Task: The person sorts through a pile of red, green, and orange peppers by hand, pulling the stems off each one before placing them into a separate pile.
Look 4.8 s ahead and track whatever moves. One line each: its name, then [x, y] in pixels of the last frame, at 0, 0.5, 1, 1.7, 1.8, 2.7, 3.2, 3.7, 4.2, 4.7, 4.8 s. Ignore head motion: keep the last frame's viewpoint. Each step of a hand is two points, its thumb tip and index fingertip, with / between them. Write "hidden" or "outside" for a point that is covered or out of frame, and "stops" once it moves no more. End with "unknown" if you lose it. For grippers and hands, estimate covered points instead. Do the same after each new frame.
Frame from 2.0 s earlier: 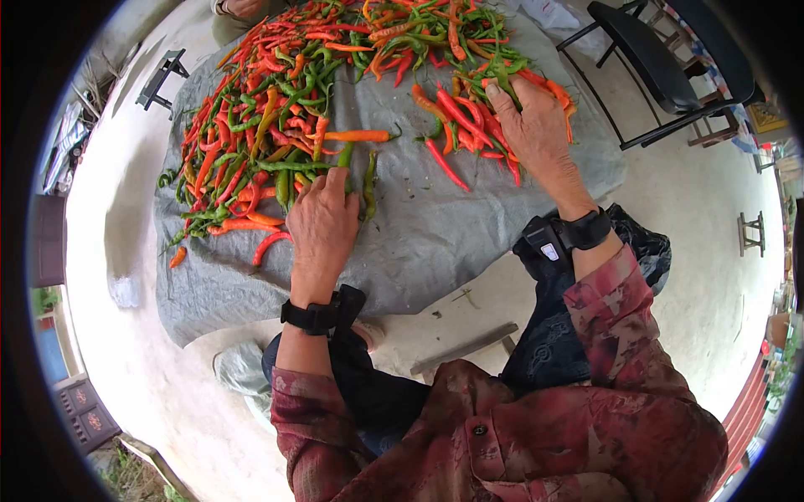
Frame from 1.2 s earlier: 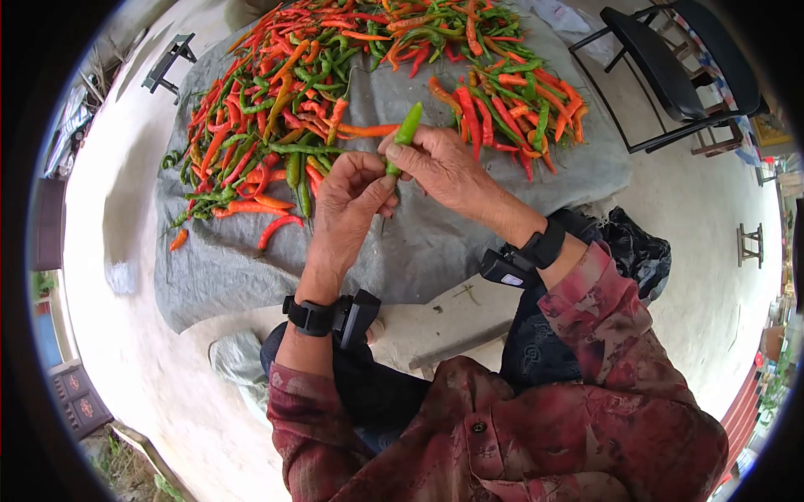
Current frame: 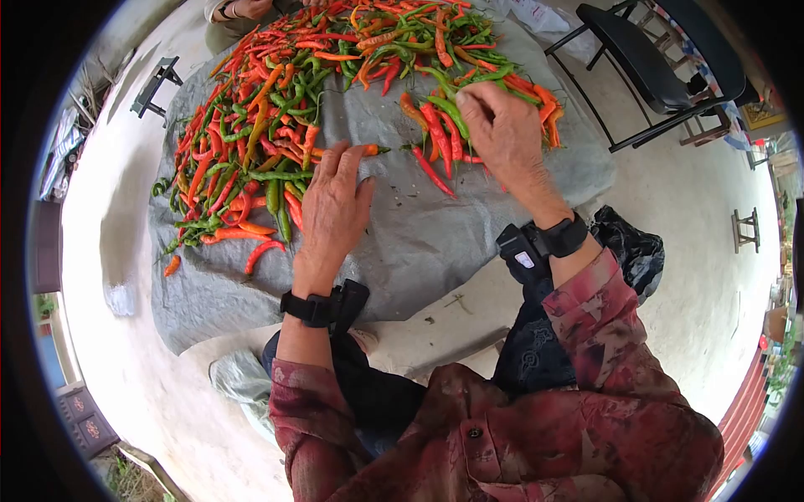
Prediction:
long orange pepper: [357, 151] [360, 176] [351, 175] [458, 125] [435, 146] stops
red pepper: hidden hidden hidden hidden hidden [330, 214] [433, 122] [415, 126] hidden hidden hidden
tapered red pepper: [294, 211] [294, 211] [294, 211] hidden hidden hidden [305, 232] [308, 213] [332, 214] [367, 180] [374, 175]
left hand: [364, 179]/[361, 145] [352, 184]/[353, 165] [365, 207]/[364, 179] [325, 192]/[318, 166] [329, 190]/[322, 168] [308, 220]/[306, 195] [302, 217]/[283, 210] [298, 224]/[298, 213] [355, 247]/[347, 233] [313, 231]/[317, 204] [321, 229]/[330, 207]
right hand: [455, 103]/[459, 102] [436, 109]/[442, 110] [365, 188]/[364, 178] [474, 144]/[474, 123] [473, 145]/[478, 134] [344, 233]/[355, 235] [433, 149]/[435, 146] [398, 169]/[399, 150] [333, 217]/[347, 226] [360, 169]/[355, 174] [365, 163]/[359, 174]

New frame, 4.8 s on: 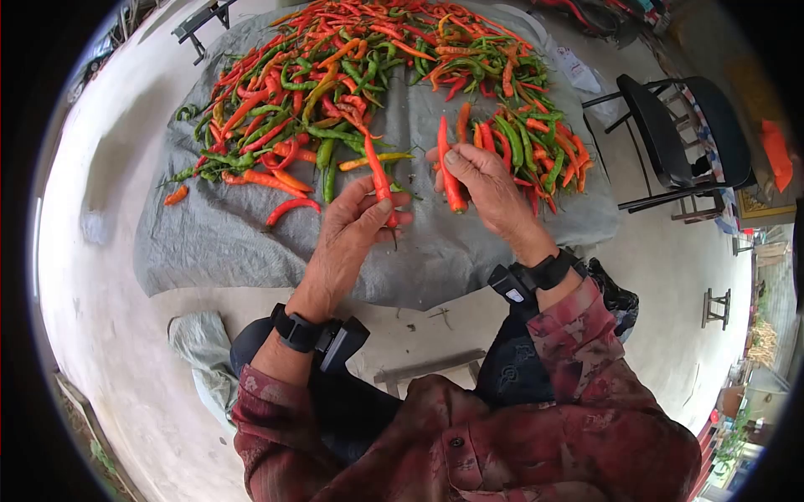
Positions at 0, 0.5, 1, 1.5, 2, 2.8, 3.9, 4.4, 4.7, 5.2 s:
tapered red pepper: [448, 166] [522, 168] [502, 153] hidden hidden hidden hidden hidden hidden hidden
red-orange pepper: [378, 176] [408, 180] [435, 159] [458, 145] [486, 141] hidden hidden [499, 166] stops
yellow pepper: [368, 159] [368, 159] [368, 159] [368, 159] [368, 159] hidden [434, 233] [439, 214] [444, 203] [438, 198]
thick green pepper: hidden hidden [379, 168] [379, 168] hidden hidden [420, 184] [431, 167] [447, 161] [440, 166]
thin green pepper: hidden hidden hidden hidden hidden [410, 154] [395, 180] [400, 182] [407, 170] [380, 216]
left hand: [387, 198]/[394, 181] [417, 199]/[418, 186] [442, 208]/[443, 192] [439, 209]/[442, 198] [389, 190]/[396, 171] [377, 174]/[386, 156] [416, 228]/[437, 205] [429, 240]/[447, 221] [424, 209]/[416, 188] [393, 167]/[396, 167]
right hand: [448, 151]/[428, 161] [528, 143]/[528, 140] [436, 185]/[439, 190] [449, 156]/[437, 164] [475, 156]/[491, 128] [474, 167]/[479, 150] [482, 153]/[483, 152] [432, 184]/[426, 199] [442, 180]/[430, 187] [437, 190]/[430, 198]

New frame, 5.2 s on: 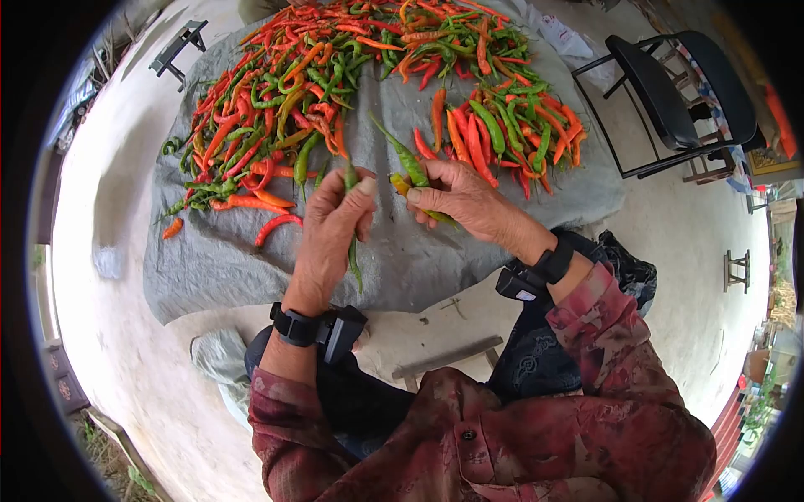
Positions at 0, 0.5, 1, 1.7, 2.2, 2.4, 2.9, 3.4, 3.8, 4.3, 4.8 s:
yellow pepper: [415, 196] [381, 195] [426, 145] [482, 90] [481, 122] stops
thick green pepper: [410, 163] [394, 179] [385, 194] [493, 86] [502, 110] [502, 110] hidden hidden hidden hidden hidden
thin green pepper: [352, 226] [364, 250] [379, 245] [502, 112] hidden hidden hidden hidden hidden hidden hidden
handful of mixed peppers: hidden hidden [432, 50] [432, 50] [432, 50] [432, 50] [450, 47] [391, 51] [299, 106] [301, 128] [328, 159]
left hand: [356, 175]/[363, 173] [385, 190]/[385, 184] [375, 177]/[380, 185] [402, 186]/[408, 177] [371, 160]/[372, 153] [414, 53]/[414, 40] [471, 60]/[499, 53] [409, 50]/[420, 48] [294, 100]/[313, 71] [279, 124]/[273, 97] [324, 155]/[318, 124]
right hand: [407, 190]/[404, 199] [394, 210]/[390, 208] [377, 230]/[386, 219] [491, 124]/[503, 111] [482, 160]/[486, 145] [495, 155]/[499, 142] [520, 134]/[530, 120] [538, 127]/[548, 116] [543, 120]/[545, 115] [445, 177]/[448, 171] [424, 190]/[425, 184]

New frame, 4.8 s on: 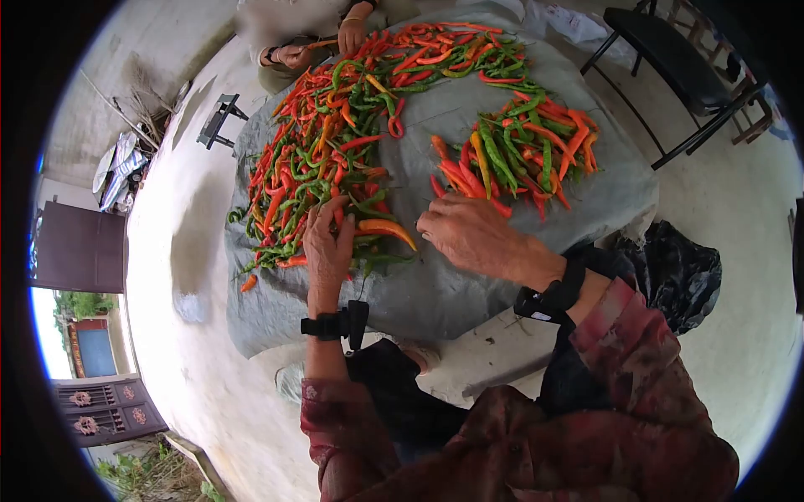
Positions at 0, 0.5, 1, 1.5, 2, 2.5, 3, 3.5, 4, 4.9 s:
long curved green pepper: hidden hidden [371, 213] [374, 207] [363, 229] [392, 199] [495, 151] [495, 147] [495, 147] hidden
dark green pepper: hidden hidden hidden hidden hidden hidden [393, 212] [394, 212] [403, 189] hidden
left hand: [352, 219]/[341, 195] [309, 237]/[296, 222] [316, 244]/[304, 233] [374, 245]/[370, 227] [348, 236]/[358, 230] [360, 223]/[369, 215] [361, 204]/[352, 191] [369, 204]/[364, 192] [392, 224]/[381, 207] [405, 213]/[403, 194]
right hand: [432, 237]/[432, 232] [392, 200]/[380, 183] [387, 207]/[390, 200] [395, 205]/[399, 192] [395, 225]/[396, 232] [421, 226]/[425, 209] [487, 158]/[483, 138] [410, 220]/[409, 211] [395, 219]/[401, 212] [463, 186]/[458, 162]

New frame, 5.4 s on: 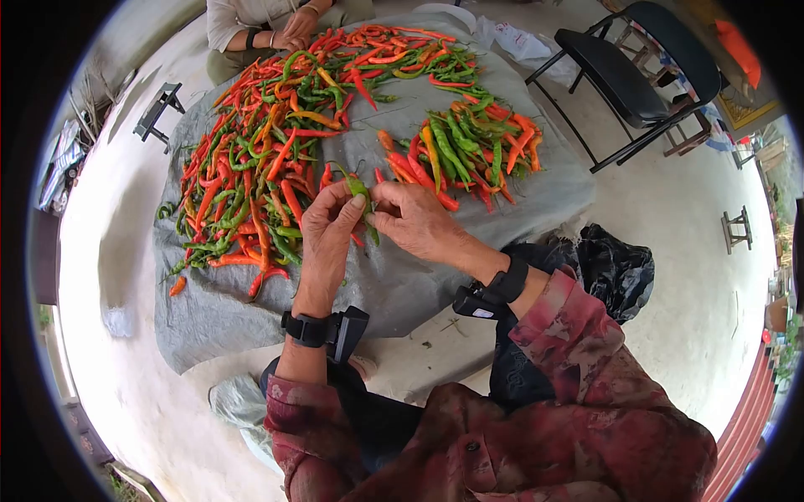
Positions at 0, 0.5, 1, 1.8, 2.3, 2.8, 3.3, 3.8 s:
short green pepper: [359, 195] [433, 126] hidden hidden hidden hidden hidden hidden
small pile of mixed peppers: [465, 151] [465, 151] [465, 151] [454, 130] [443, 118] [439, 117] [424, 125] [424, 125]
small orange pepper: hidden [351, 179] [352, 191] [355, 211] [351, 226] [342, 225] [325, 213] [363, 213]
left hand: [359, 197]/[361, 189] [343, 175]/[342, 163] [342, 196]/[339, 179] [355, 217]/[350, 208] [352, 235]/[347, 223] [345, 235]/[339, 218] [315, 211]/[329, 202] [293, 211]/[310, 212]
right hand: [369, 217]/[371, 203] [428, 143]/[420, 148] [421, 146]/[402, 157] [445, 145]/[451, 98] [397, 177]/[393, 154] [401, 147]/[395, 124] [341, 234]/[340, 209] [377, 210]/[377, 212]

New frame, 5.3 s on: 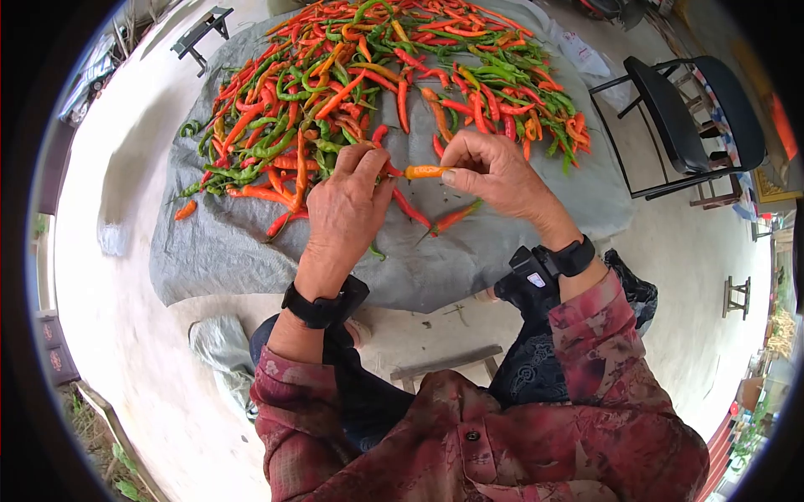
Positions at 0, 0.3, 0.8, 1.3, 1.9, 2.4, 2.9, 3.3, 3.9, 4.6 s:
yellow-orange pepper: [427, 172] [487, 135] [440, 177] [460, 61] [460, 61] [460, 61] [460, 61] [460, 61] hidden hidden
curled orange-green pepper: hidden hidden [365, 151] [374, 155] [393, 238] [434, 54] hidden hidden hidden hidden
long red-orange pepper: hidden [404, 174] [404, 174] [404, 174] [404, 174] [404, 174] [392, 146] [409, 196] [443, 61] [443, 61]
green pepper: hidden hidden hidden hidden hidden [367, 188] [367, 188] [367, 188] [357, 187] [412, 155]
left hand: [387, 182]/[385, 154] [377, 164]/[377, 145] [403, 196]/[398, 187] [372, 189]/[374, 166] [380, 161]/[384, 171] [343, 155]/[344, 160] [330, 156]/[328, 158] [349, 150]/[353, 156] [317, 156]/[313, 152] [410, 180]/[401, 184]
right hand: [442, 178]/[449, 170] [513, 134]/[514, 138] [461, 180]/[465, 187] [399, 149]/[391, 153] [388, 201]/[384, 193] [462, 93]/[450, 101] [392, 160]/[406, 155] [400, 196]/[411, 190] [369, 181]/[379, 166] [404, 141]/[420, 110]

